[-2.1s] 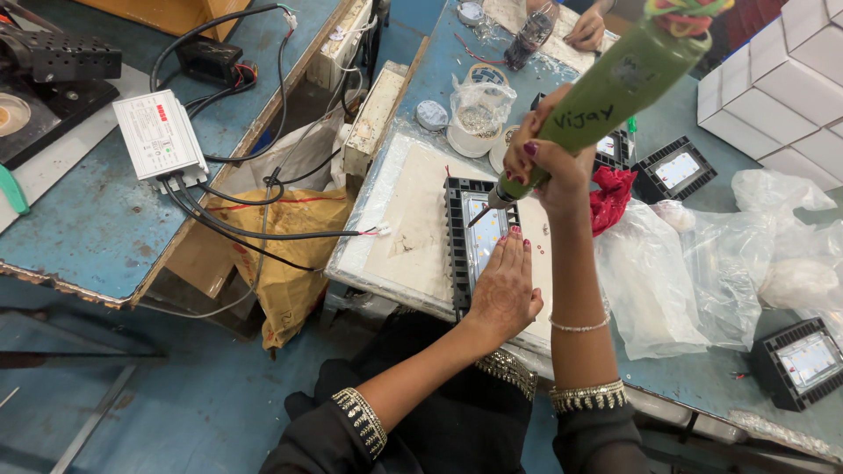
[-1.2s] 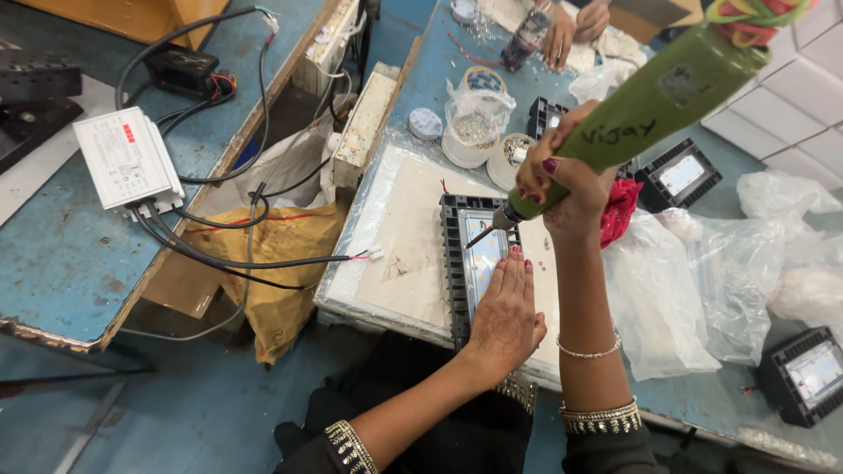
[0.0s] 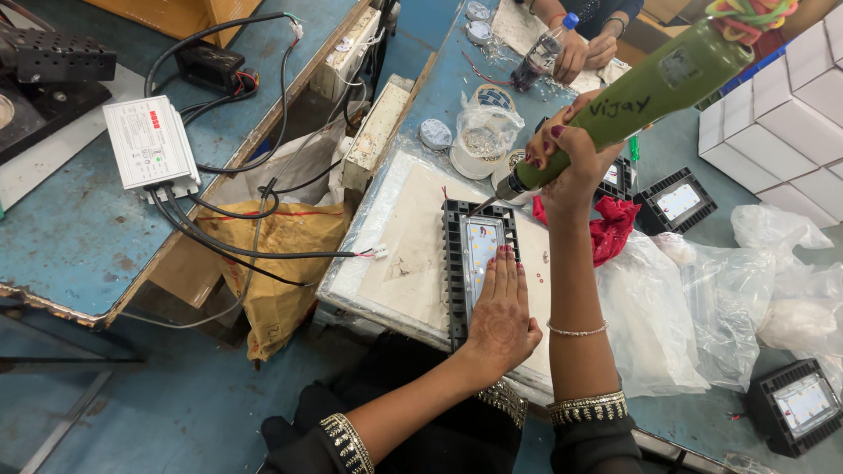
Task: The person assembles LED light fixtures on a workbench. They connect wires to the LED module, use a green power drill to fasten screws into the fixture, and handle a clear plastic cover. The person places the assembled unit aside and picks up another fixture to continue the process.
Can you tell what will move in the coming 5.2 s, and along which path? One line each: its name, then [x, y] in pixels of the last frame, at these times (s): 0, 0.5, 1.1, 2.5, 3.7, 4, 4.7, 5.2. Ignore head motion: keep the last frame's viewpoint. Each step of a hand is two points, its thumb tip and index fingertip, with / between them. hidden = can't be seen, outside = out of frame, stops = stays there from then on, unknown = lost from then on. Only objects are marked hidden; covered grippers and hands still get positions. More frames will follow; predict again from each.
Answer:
green electric screwdriver: [616, 109] [619, 111] [618, 112] [679, 133] [676, 163] [673, 162] [681, 189] [676, 190]
black LED light fixture: [482, 274] [484, 275] [485, 277] [477, 276] [471, 296] [472, 293] [472, 281] [472, 282]
left hand: [530, 320]/[514, 262] [531, 322]/[515, 263] [533, 325]/[516, 268] [508, 344]/[508, 285] [490, 301]/[480, 259] [485, 300]/[480, 260] [482, 290]/[478, 247] [482, 294]/[480, 249]
right hand: [563, 127]/[577, 109] [563, 129]/[577, 109] [566, 141]/[571, 114] [618, 150]/[629, 141] [611, 182]/[619, 164] [613, 180]/[623, 164] [616, 205]/[632, 187] [613, 208]/[630, 189]

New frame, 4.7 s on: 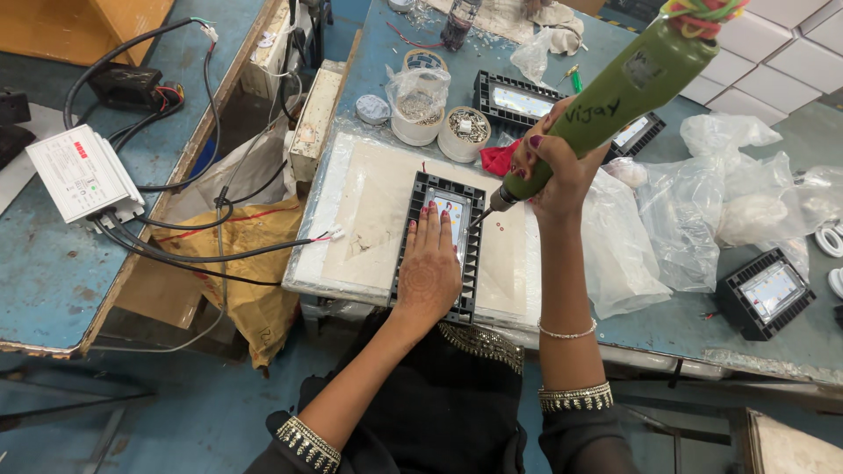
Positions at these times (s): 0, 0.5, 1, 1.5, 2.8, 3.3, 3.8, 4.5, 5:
green electric screwdriver: [598, 111] [595, 113] [595, 118] [599, 127] [615, 170] [618, 171] [616, 171] [603, 172] [502, 66]
left hand: [450, 253]/[438, 212] [451, 256]/[439, 215] [453, 256]/[440, 218] [455, 260]/[439, 221] [438, 253]/[438, 214] [441, 254]/[439, 215] [441, 256]/[441, 217] [434, 247]/[443, 217] [392, 238]/[391, 226]
right hand: [543, 140]/[556, 120] [541, 143]/[555, 122] [542, 154]/[549, 130] [541, 169]/[545, 147] [551, 196]/[565, 173] [554, 197]/[567, 174] [541, 184]/[561, 170] [530, 189]/[550, 175] [459, 98]/[470, 101]

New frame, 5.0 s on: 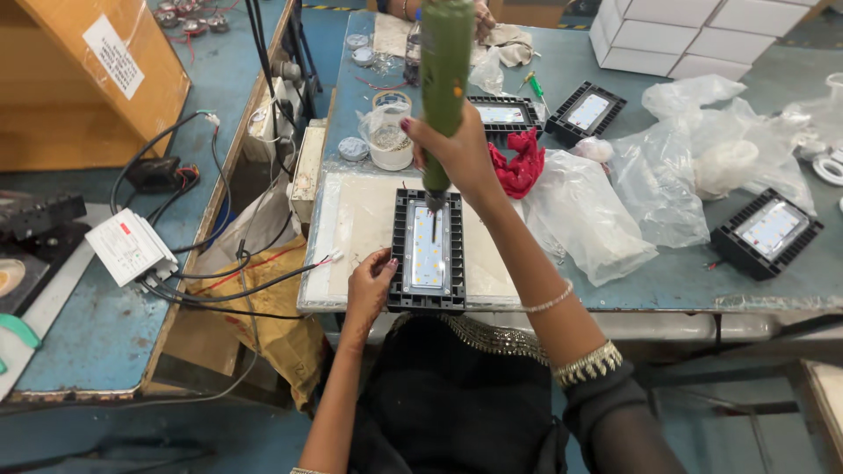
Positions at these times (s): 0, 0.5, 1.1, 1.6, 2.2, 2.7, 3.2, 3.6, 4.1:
green electric screwdriver: [444, 90] outside stops
black LED light fixture: [428, 249] [431, 248] [437, 250] [422, 245] [416, 244] [424, 245] [432, 247] [423, 250] [393, 259]
left hand: [394, 261]/[393, 251] [398, 253]/[392, 248] [409, 263]/[406, 258] [402, 268]/[400, 265] [385, 243]/[389, 237] [401, 246]/[398, 231] [407, 247]/[405, 231] [407, 261]/[391, 231] [369, 265]/[353, 237]
right hand: [406, 122]/[418, 123] [424, 197]/[446, 160] [424, 268]/[433, 231] [417, 275]/[428, 237] [414, 279]/[432, 242] [421, 268]/[443, 229] [429, 272]/[446, 231] [431, 251]/[467, 222] [403, 264]/[440, 227]

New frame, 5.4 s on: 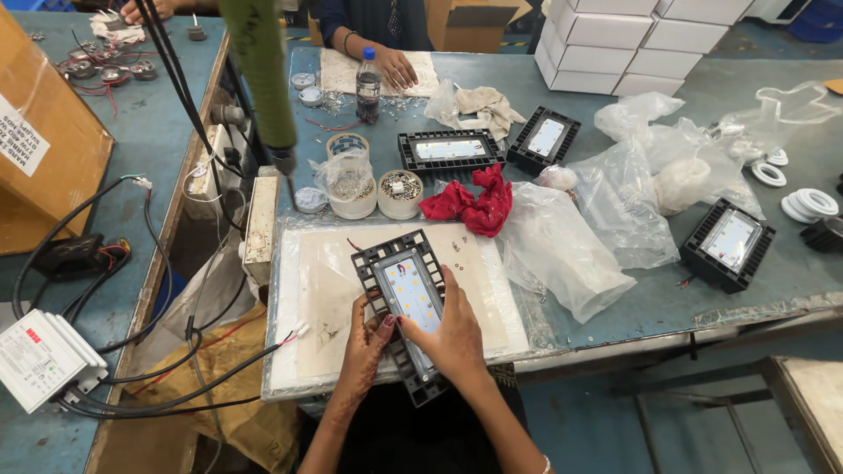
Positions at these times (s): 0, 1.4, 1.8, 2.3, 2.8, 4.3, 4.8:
green electric screwdriver: [262, 63] [262, 63] [262, 63] [262, 63] [348, 131] [510, 205] [509, 205]
left hand: [391, 320]/[380, 292] [395, 327]/[383, 299] [394, 321]/[387, 297] [393, 307]/[387, 291] [369, 225]/[346, 188] [431, 274]/[405, 247] [428, 276]/[402, 247]
right hand: [402, 322]/[448, 264] [408, 327]/[447, 273] [410, 326]/[448, 275] [417, 295]/[455, 252] [331, 94]/[334, 96] [468, 224]/[478, 206] [467, 228]/[476, 208]

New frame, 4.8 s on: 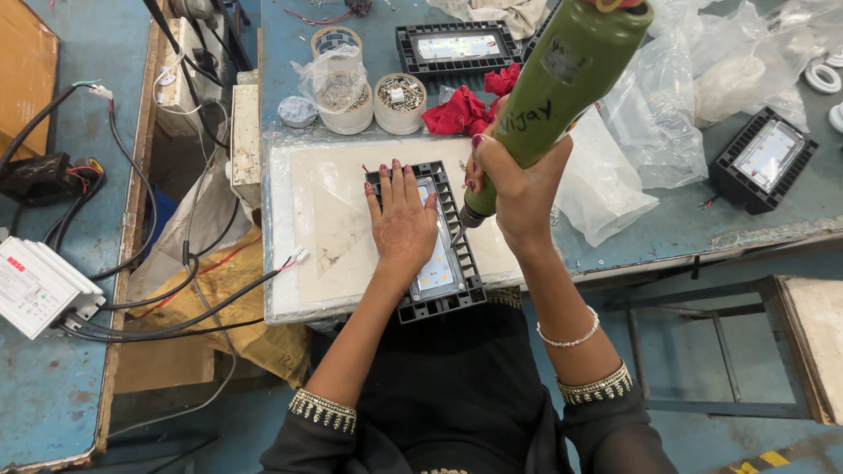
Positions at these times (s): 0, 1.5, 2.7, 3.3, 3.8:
green electric screwdriver: [537, 109] [528, 122] [476, 130] [455, 134] [432, 116]
left hand: [433, 197]/[404, 166] [434, 213]/[406, 180] [441, 276]/[375, 233] [443, 275]/[387, 226] [442, 276]/[396, 222]
right hand: [482, 140]/[494, 115] [472, 176]/[487, 152] [424, 162]/[441, 133] [415, 177]/[426, 146] [403, 168]/[407, 134]

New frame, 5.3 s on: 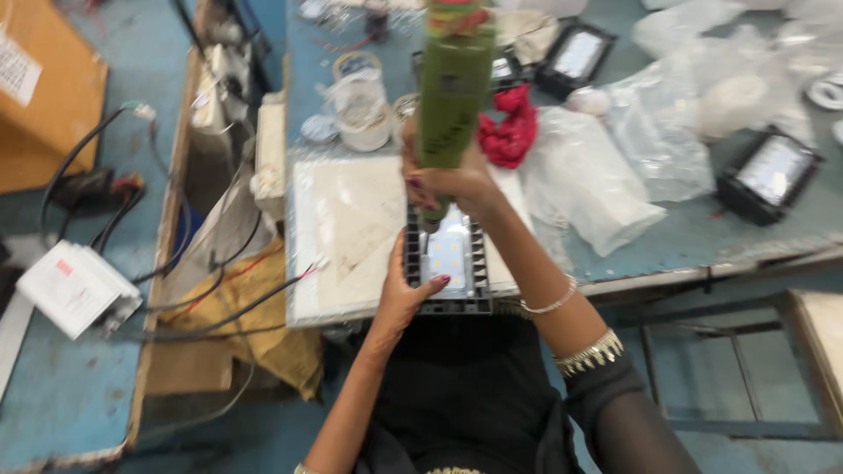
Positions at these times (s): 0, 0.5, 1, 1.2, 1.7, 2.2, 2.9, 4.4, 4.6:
green electric screwdriver: [448, 121] outside hidden hidden hidden hidden hidden [368, 85] [368, 85]
black LED light fixture: [447, 250] [428, 241] [466, 266] [558, 291] [824, 254] [824, 218] [832, 217] hidden hidden
left hand: [447, 280]/[410, 228] [411, 237]/[401, 233] [434, 250]/[432, 248] [527, 269]/[518, 254] [411, 249]/[412, 242] [391, 263]/[388, 263] [422, 277]/[423, 271] outside outside
right hand: [413, 180]/[411, 146] [378, 81]/[374, 26] [505, 314]/[518, 288] [588, 342]/[590, 318] outside/[840, 278] outside [756, 304]/[750, 305] [479, 346]/[473, 339] [500, 346]/[489, 343]

